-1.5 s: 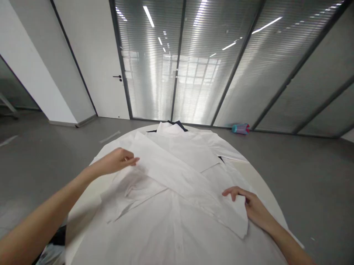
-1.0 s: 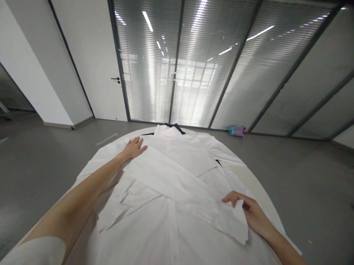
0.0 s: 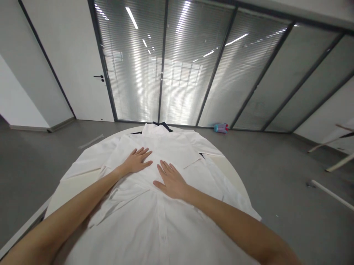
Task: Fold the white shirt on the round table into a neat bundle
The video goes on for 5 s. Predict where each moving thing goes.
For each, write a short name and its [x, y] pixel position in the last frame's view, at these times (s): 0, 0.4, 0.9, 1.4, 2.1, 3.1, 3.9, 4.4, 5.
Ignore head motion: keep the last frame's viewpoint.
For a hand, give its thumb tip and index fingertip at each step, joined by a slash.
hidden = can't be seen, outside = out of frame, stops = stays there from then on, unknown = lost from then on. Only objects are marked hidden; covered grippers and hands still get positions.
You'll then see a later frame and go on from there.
left hand: [152, 162]/[152, 152] [151, 162]/[151, 151] [150, 165]/[152, 154] [144, 173]/[148, 160] [104, 220]/[115, 210] [191, 207]/[192, 205] [195, 213]/[191, 209] [194, 234]/[205, 209] [152, 126]/[150, 126]
right hand: [153, 183]/[157, 166] [190, 204]/[190, 183] [200, 212]/[200, 189] [202, 208]/[200, 188] [192, 207]/[186, 189] [193, 179]/[189, 178] [189, 171]/[188, 173] [184, 176]/[182, 168] [185, 173]/[183, 168]

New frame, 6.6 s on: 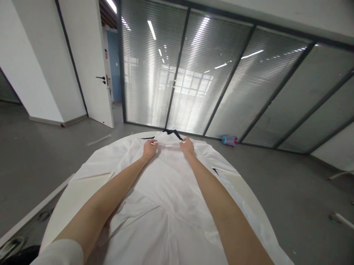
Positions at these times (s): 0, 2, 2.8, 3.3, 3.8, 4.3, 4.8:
left hand: [157, 144]/[158, 143] [159, 147]/[159, 140] [157, 146]/[157, 140] [157, 149]/[158, 143] [156, 150]/[158, 143] [151, 146]/[152, 141] [141, 151]/[142, 151]

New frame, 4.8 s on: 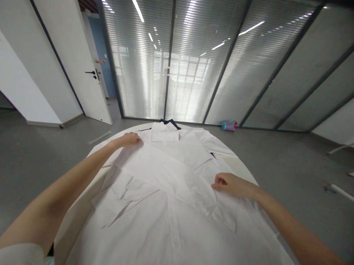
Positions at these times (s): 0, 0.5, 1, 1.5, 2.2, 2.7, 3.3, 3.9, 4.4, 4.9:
white long-sleeved button shirt: [168, 197] [169, 197] [169, 195] [168, 193] [169, 193] [166, 191] [167, 192] [174, 183] [176, 189] [176, 192]
left hand: [139, 143]/[140, 143] [134, 140]/[139, 137] [137, 136]/[137, 136] [160, 152]/[161, 148] [167, 143]/[168, 137] [176, 144]/[176, 137] [185, 144]/[182, 137] [265, 260]/[274, 251] outside outside
right hand: [212, 185]/[217, 187] [219, 189]/[220, 190] [222, 184]/[221, 185] [203, 183]/[199, 172] [195, 196]/[191, 178] unknown

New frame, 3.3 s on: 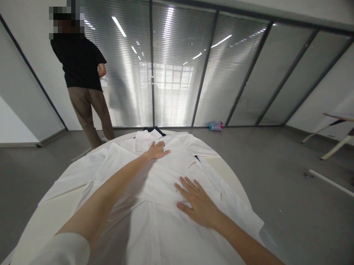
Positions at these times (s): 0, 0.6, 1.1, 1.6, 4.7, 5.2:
white long-sleeved button shirt: [152, 205] [156, 194] [158, 200] [159, 203] [148, 208] [135, 227]
left hand: [169, 150]/[167, 144] [247, 262]/[255, 250] outside outside unknown
right hand: [177, 206]/[175, 185] [225, 162]/[221, 165] [224, 172]/[221, 174] [227, 173]/[225, 174] [143, 148]/[148, 140] [94, 166]/[98, 165]

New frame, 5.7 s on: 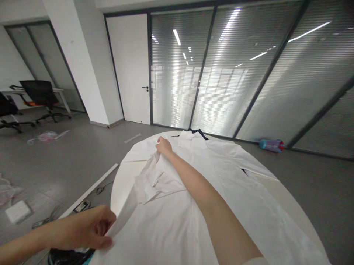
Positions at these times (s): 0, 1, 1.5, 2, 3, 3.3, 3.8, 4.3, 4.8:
white long-sleeved button shirt: [171, 210] [184, 208] [184, 208] [190, 206] [196, 225] [194, 213] [192, 214] [193, 213] [193, 216]
left hand: [111, 238]/[112, 227] outside unknown
right hand: [159, 146]/[158, 142] [185, 151]/[186, 153] [188, 150]/[188, 151] [192, 156]/[192, 157] [197, 194]/[194, 197] [197, 193]/[193, 194] [194, 195]/[192, 192] [197, 197]/[194, 199] [200, 194]/[197, 194]

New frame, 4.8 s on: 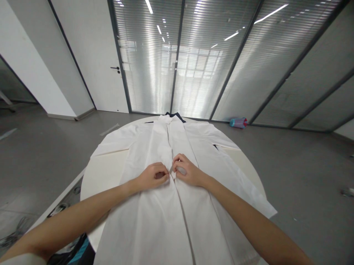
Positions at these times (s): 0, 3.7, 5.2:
white long-sleeved button shirt: [170, 193] [173, 180] [174, 192]
left hand: [168, 176]/[168, 179] [179, 148]/[177, 139] [131, 258]/[152, 262]
right hand: [177, 172]/[173, 173] [190, 241]/[182, 237] [231, 247]/[214, 236]

